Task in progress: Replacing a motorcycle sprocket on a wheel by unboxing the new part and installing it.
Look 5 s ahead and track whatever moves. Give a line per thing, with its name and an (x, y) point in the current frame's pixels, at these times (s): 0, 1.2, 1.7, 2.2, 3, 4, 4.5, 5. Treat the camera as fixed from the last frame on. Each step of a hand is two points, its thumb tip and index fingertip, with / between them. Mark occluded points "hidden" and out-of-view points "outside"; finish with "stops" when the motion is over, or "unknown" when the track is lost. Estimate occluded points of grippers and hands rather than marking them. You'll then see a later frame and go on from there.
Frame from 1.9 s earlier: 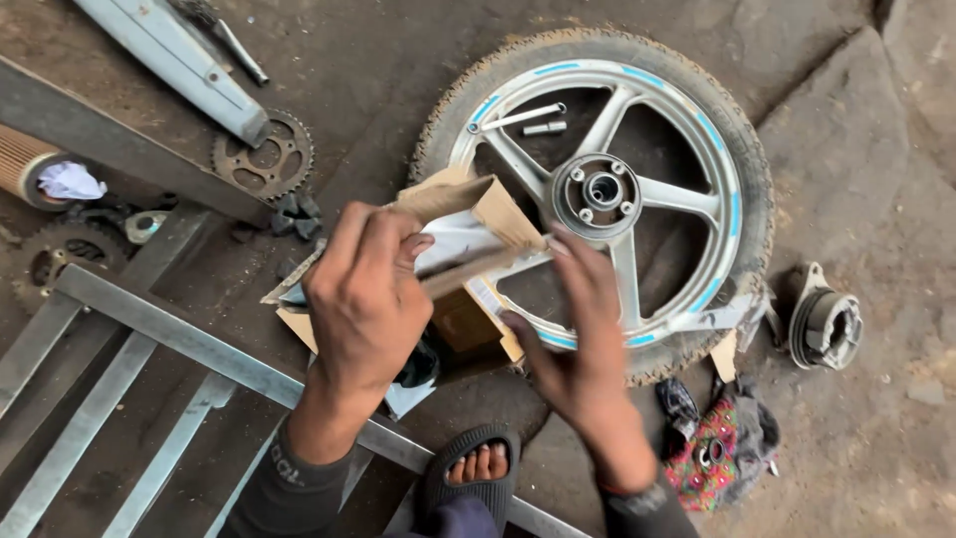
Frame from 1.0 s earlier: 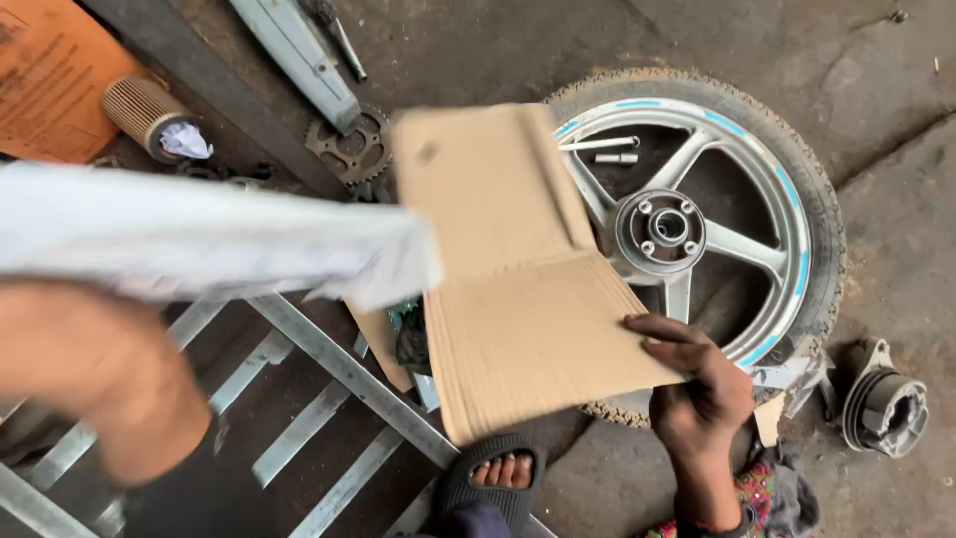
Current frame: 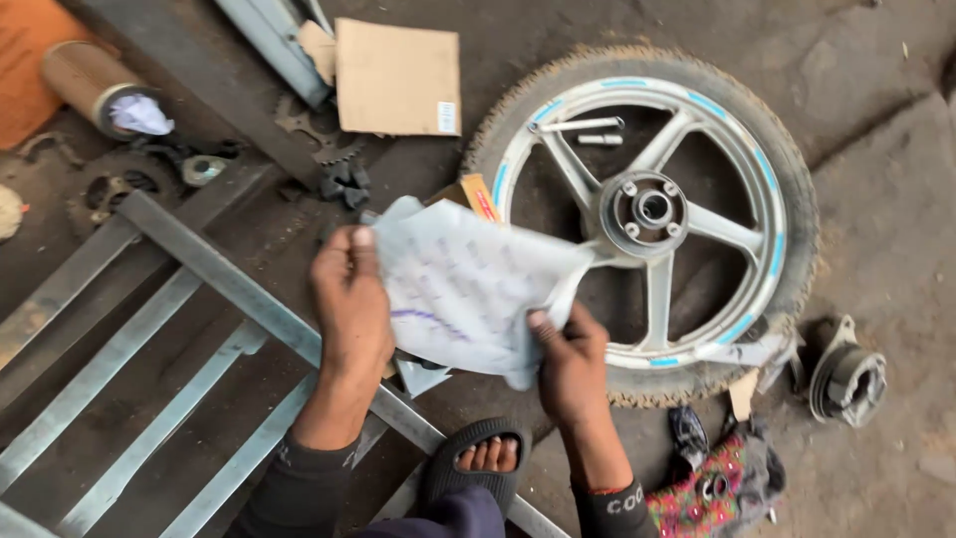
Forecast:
white printed plastic bag: (471, 291) (561, 248) (478, 324) (461, 326) (471, 333) (544, 368) (509, 379) (389, 207)
gold sprocket: hidden hidden hidden hidden (598, 345) (654, 314) (617, 374) hidden
left hand: (351, 230)/(371, 241) (502, 362)/(489, 356) (421, 273)/(445, 280) (384, 279)/(424, 269) (433, 265)/(427, 264) (501, 312)/(487, 308) (499, 310)/(488, 312) (229, 105)/(237, 145)
right hand: (527, 327)/(526, 302) (674, 301)/(649, 280) (594, 307)/(566, 296) (560, 328)/(543, 324) (596, 356)/(591, 345) (696, 340)/(685, 331) (631, 381)/(622, 385) unknown

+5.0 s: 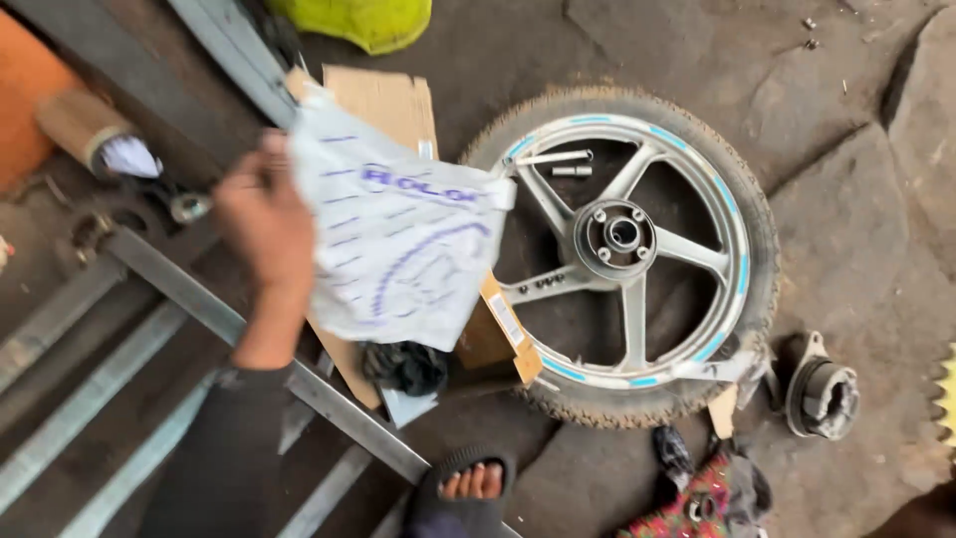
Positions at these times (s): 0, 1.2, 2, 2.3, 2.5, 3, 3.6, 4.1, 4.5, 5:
white printed plastic bag: (396, 232) (364, 155) stops
orange Rolon kit box: (463, 344) (463, 344) (463, 344) (463, 344) (463, 344) (463, 344) (437, 245) (383, 302) (381, 316) (361, 314)
small dark nut: (559, 278) (559, 278) (559, 278) (559, 278) (559, 278) (559, 278) (542, 276) (642, 230) (643, 248) (635, 238)
left hand: (260, 137)/(263, 171) (583, 226)/(567, 222) (592, 193)/(596, 181) (593, 189)/(596, 178) (589, 192)/(590, 181) (574, 217)/(550, 198) (461, 338)/(448, 307) (407, 358)/(400, 332) (405, 353)/(399, 342) (431, 356)/(424, 347)

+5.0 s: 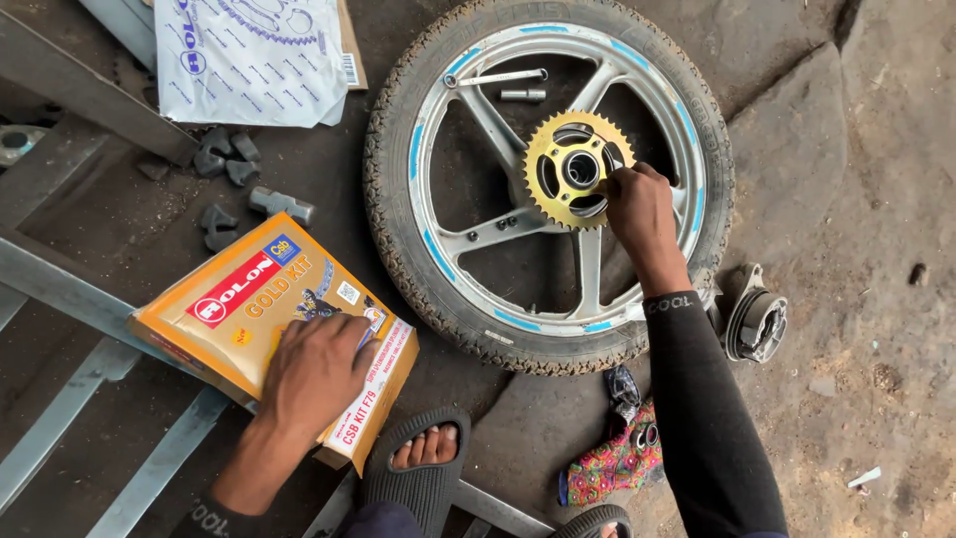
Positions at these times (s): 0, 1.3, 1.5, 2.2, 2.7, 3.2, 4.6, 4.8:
small dark nut: (511, 221) (557, 191) (572, 188) (566, 195) (581, 196) (574, 197) (570, 179) (570, 179)
small dark nut: (502, 226) hidden hidden hidden hidden hidden (604, 167) (590, 144)
small dark nut: (472, 236) hidden hidden hidden hidden hidden hidden (508, 224)
left hand: (375, 341)/(366, 327) (552, 199)/(550, 194) (573, 196)/(569, 191) (563, 207)/(568, 194) (572, 208)/(580, 206) (565, 210)/(578, 207) (525, 146)/(520, 142) (510, 222)/(507, 214)
right hand: (601, 183)/(609, 177) (616, 286)/(615, 302) (603, 292)/(606, 303) (600, 295)/(604, 313) (603, 307)/(608, 325) (595, 302)/(599, 319) (582, 177)/(591, 170) (596, 143)/(597, 131)

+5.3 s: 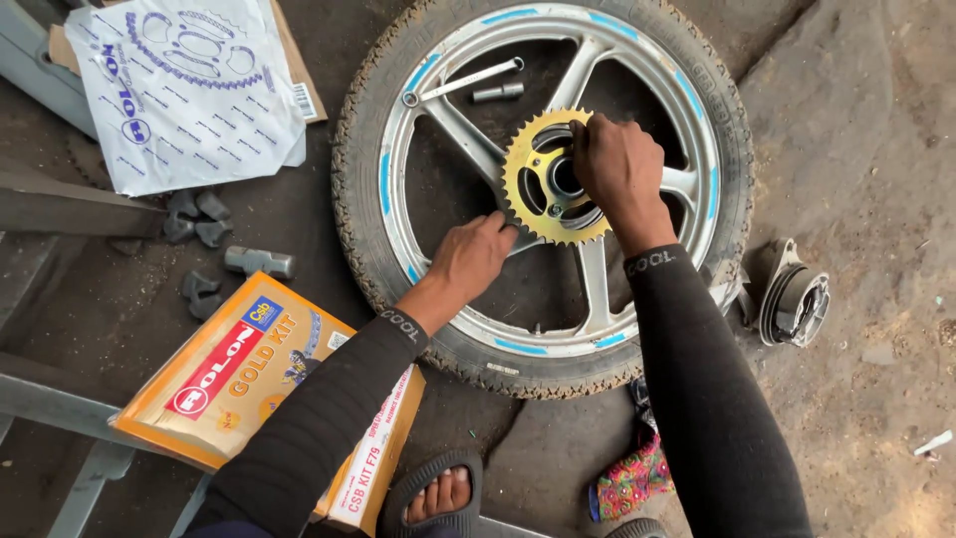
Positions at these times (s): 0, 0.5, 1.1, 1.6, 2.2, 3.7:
small steel socket: (497, 93) (497, 93) (497, 93) (497, 93) (497, 93) (512, 68)
small dark nut: (505, 224) (497, 217) (544, 142) (542, 141) (536, 138) (543, 150)
left hand: (504, 241)/(504, 242) (494, 234)/(499, 230) (550, 153)/(545, 141) (539, 151)/(546, 139) (536, 159)/(550, 137) (488, 70)/(499, 53)
right hand: (570, 127)/(595, 145) (587, 103)/(604, 149) (607, 128)/(623, 160) (622, 314)/(612, 325) (680, 331)/(657, 346) (569, 332)/(573, 334)

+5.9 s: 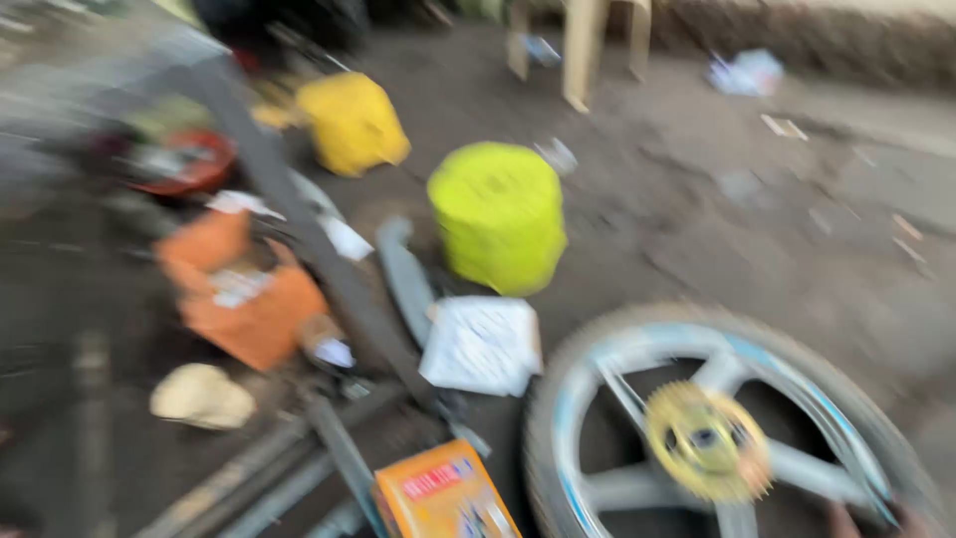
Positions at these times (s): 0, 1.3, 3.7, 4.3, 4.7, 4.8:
small steel socket: hidden (746, 405) (771, 372) (769, 378) (736, 398) (724, 401)
left hand: (637, 499)/(639, 475) (642, 527)/(640, 506) unknown
right hand: (787, 454)/(814, 435) (760, 401)/(778, 407) (771, 403)/(772, 384) (793, 408)/(784, 403) (761, 411)/(740, 389) (765, 420)/(725, 396)

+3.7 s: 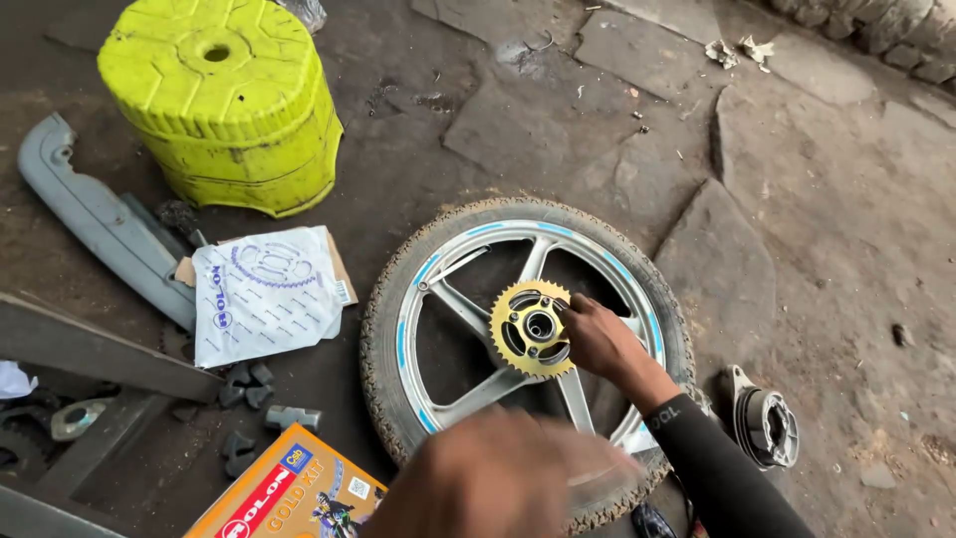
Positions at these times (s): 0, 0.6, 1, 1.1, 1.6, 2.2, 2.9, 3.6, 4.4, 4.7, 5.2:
small steel socket: (562, 308) (559, 311) (544, 340) (535, 346) (530, 344) (528, 344) (526, 346) (521, 332) (516, 317) (503, 305) (531, 329)
right hand: (566, 333)/(563, 317) (579, 330)/(572, 328) (562, 343)/(543, 330) (566, 350)/(533, 341) (525, 341)/(551, 346) (526, 345)/(527, 337) (540, 354)/(525, 345) (538, 361)/(539, 359) (539, 318)/(514, 311) (507, 304)/(523, 305) (546, 329)/(529, 319)

